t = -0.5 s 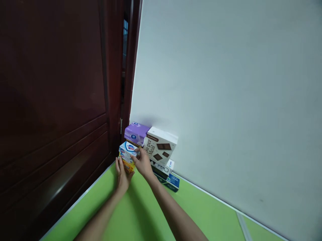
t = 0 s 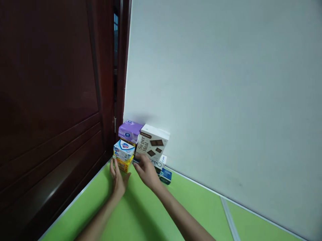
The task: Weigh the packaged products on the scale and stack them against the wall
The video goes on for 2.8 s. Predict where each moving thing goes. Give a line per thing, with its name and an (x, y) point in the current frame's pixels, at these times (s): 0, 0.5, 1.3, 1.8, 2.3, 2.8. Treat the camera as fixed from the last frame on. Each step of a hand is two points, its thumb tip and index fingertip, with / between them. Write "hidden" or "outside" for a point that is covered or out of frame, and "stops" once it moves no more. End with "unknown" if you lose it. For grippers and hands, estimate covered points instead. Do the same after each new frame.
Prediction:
left hand: (129, 172)/(116, 160) outside unknown

